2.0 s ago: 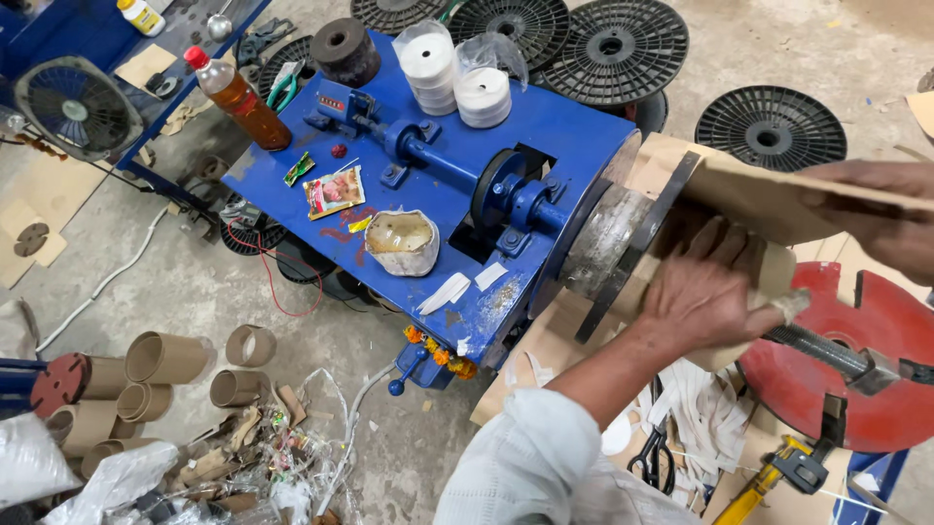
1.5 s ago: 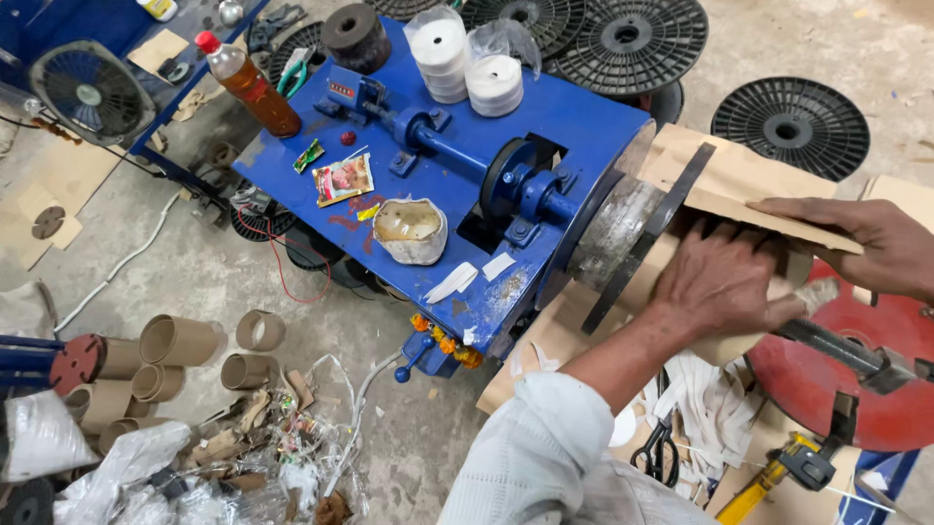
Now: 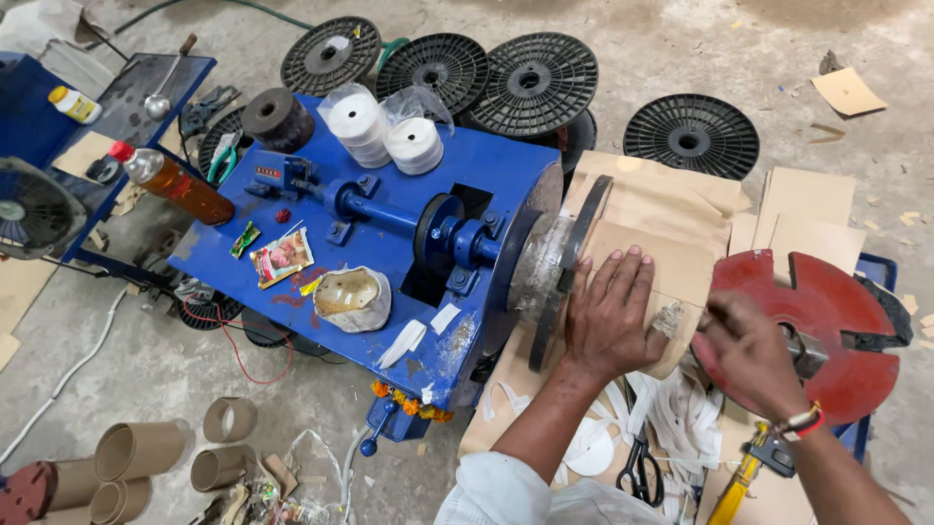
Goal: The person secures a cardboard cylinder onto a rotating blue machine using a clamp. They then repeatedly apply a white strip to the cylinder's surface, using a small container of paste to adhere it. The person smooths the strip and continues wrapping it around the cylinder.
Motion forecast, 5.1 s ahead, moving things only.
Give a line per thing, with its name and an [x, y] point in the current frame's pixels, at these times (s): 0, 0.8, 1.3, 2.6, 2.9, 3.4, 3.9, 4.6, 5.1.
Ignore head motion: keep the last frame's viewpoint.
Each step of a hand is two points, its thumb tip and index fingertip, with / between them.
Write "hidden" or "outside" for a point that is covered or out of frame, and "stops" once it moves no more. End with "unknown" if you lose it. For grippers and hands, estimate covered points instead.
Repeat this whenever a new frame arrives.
red slotted disc: [803, 332] [803, 332] [803, 332] [809, 345] [812, 345] [920, 386] [842, 364] [724, 332] [726, 330]
steel hex nut: [807, 356] [803, 355] [833, 372] [619, 400] [619, 400] [619, 400] hidden hidden hidden
left hand: [667, 312]/[644, 259] [672, 315]/[649, 254] [675, 327]/[663, 263] [677, 328]/[661, 267] [674, 329]/[658, 268] [668, 331]/[659, 273] [670, 329]/[656, 271] [674, 331]/[659, 279] [675, 332]/[657, 280]
right hand: [709, 308]/[713, 280] [782, 351]/[779, 328] [868, 345]/[802, 347] [731, 341]/[779, 341] [749, 344]/[783, 332] [910, 402]/[912, 403] [845, 400]/[843, 382] [722, 359]/[706, 346] [731, 380]/[725, 354]

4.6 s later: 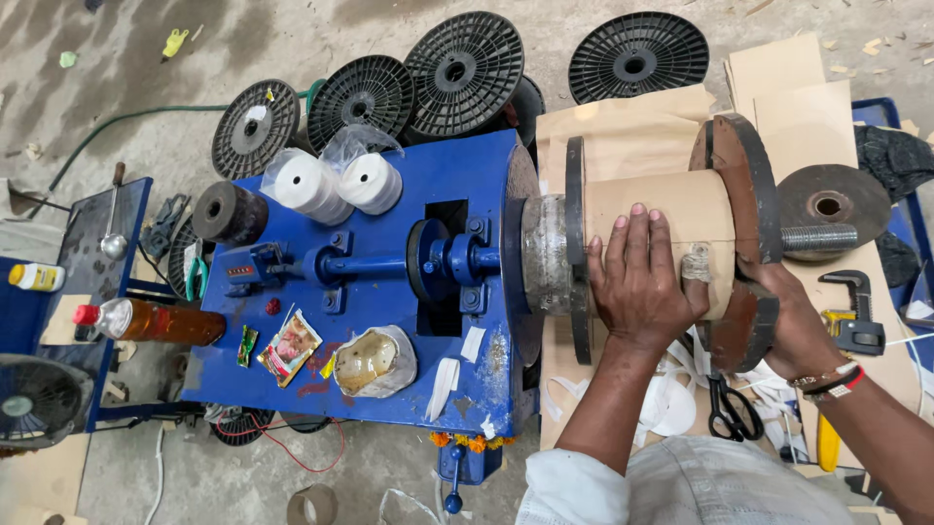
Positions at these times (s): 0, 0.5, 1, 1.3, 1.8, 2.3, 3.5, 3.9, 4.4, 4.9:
thick metal spacer cylinder: [830, 209] [830, 209] [831, 191] [880, 200] [857, 215] [803, 228] stops
right hand: [748, 265]/[725, 258] [766, 281]/[747, 257] [784, 231]/[807, 185] [881, 226]/[889, 207] [896, 236]/[866, 213] [661, 366]/[664, 335] [873, 209]/[858, 238] [933, 200]/[907, 191] outside/[916, 210] [884, 165]/[847, 196]

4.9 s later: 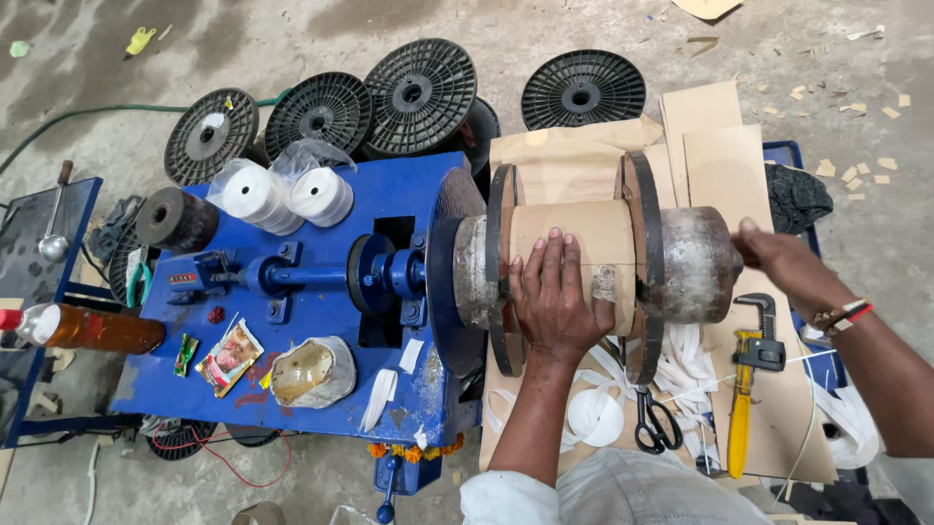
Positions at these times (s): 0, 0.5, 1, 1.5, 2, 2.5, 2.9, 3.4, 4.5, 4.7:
steel hex nut: [740, 252] [738, 256] hidden hidden hidden hidden [746, 277] stops
thick metal spacer cylinder: [695, 264] [695, 264] [695, 264] [695, 264] [695, 264] [689, 271] [680, 283] stops
yellow-handled pipe wrench: [747, 381] [747, 381] [747, 381] [747, 381] [747, 381] [747, 381] [757, 385] [820, 372] [751, 368] [744, 370]
machine spindle with slotted flange: [487, 270] [487, 270] [487, 270] [487, 270] [489, 278] [488, 276] [483, 283] [479, 271] [482, 250] [482, 250]
left hand: [594, 288]/[567, 237] [598, 282]/[565, 240] [602, 281]/[569, 240] [600, 284]/[568, 240] [601, 258]/[563, 220] [605, 253]/[569, 217] [602, 272]/[571, 225] [608, 308]/[577, 249] [544, 313]/[566, 282] [547, 298]/[563, 275]
right hand: [772, 214]/[744, 239] [729, 271]/[718, 248] [735, 291]/[733, 250] [732, 276]/[729, 242] [671, 223]/[680, 213] [711, 279]/[711, 255] [732, 427]/[764, 417] [793, 412]/[789, 401] [754, 442]/[769, 401] [756, 468]/[770, 432]

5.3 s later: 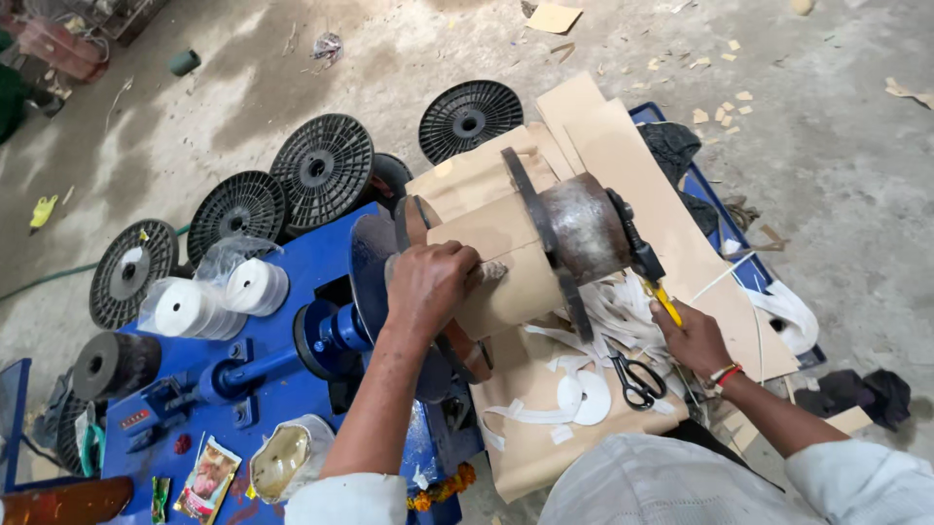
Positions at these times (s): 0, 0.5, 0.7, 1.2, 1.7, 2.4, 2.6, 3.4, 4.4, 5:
cardboard sheet rolled into a cylinder: [493, 267] [505, 256] [510, 253] [520, 238] [518, 234] [517, 234] [524, 247] hidden hidden hidden
yellow-handled pipe wrench: [652, 283] [727, 257] [651, 278] [643, 355] stops
long tan cardboard strip: [679, 245] [679, 245] [679, 245] [679, 245] [654, 208] [698, 167] [728, 165] [497, 414] [439, 434] [425, 393]
left hand: [480, 269]/[471, 268] [491, 267]/[485, 261] [498, 264]/[490, 259] [511, 262]/[501, 249] [515, 263]/[504, 247] [519, 263]/[508, 251] [515, 268]/[505, 259] outside/[574, 494] [460, 473]/[442, 438] [428, 343]/[431, 327]
right hand: [661, 311]/[669, 318] [738, 288]/[751, 300] [668, 305]/[677, 301] [657, 285]/[672, 261] [656, 244]/[688, 213] [716, 184]/[716, 192] [710, 202]/[711, 205] outside/[592, 504] [420, 362]/[420, 329] [460, 344]/[471, 306]

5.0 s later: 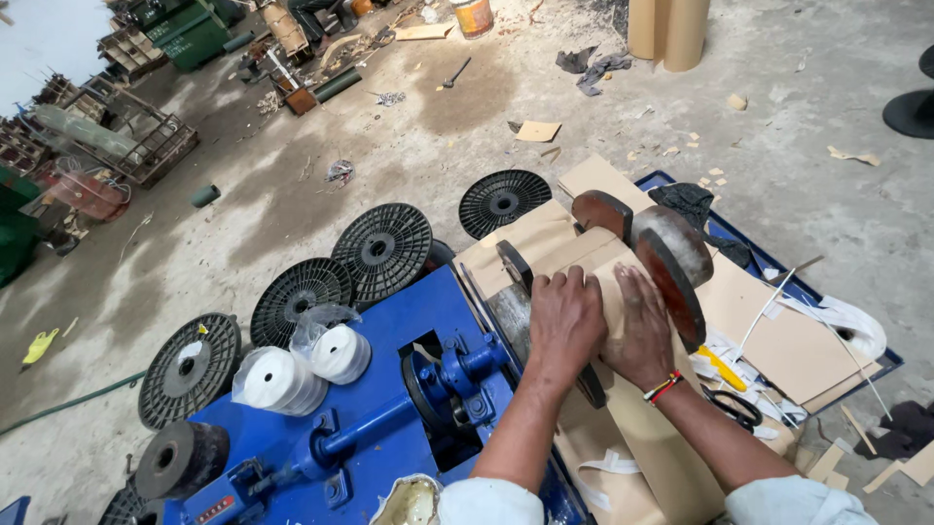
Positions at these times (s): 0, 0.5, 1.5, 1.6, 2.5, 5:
long tan cardboard strip: [620, 328] [628, 297] [626, 301] [631, 304] [634, 283] hidden
left hand: [592, 301]/[589, 290] [567, 267]/[574, 256] [578, 255]/[592, 255] [583, 255]/[596, 250] [592, 237]/[597, 225] unknown
right hand: [602, 315]/[624, 265] [619, 377]/[659, 333] [637, 286]/[608, 284] [634, 278]/[605, 277] [657, 302]/[625, 299] outside/[427, 508]

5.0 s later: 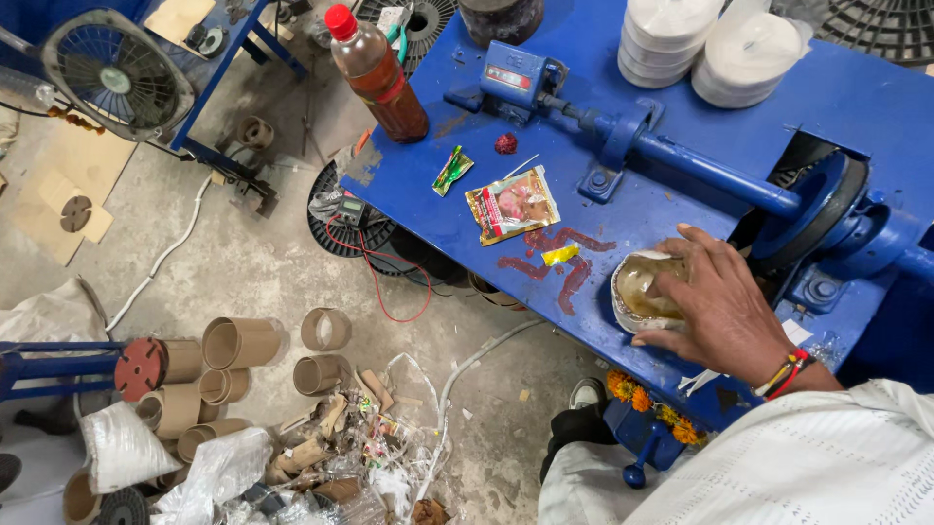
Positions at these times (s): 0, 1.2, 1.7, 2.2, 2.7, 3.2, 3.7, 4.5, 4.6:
right hand: [632, 342]/[645, 296] [660, 354]/[696, 300] [661, 350]/[683, 308] [774, 471]/[784, 424] outside outside outside outside outside

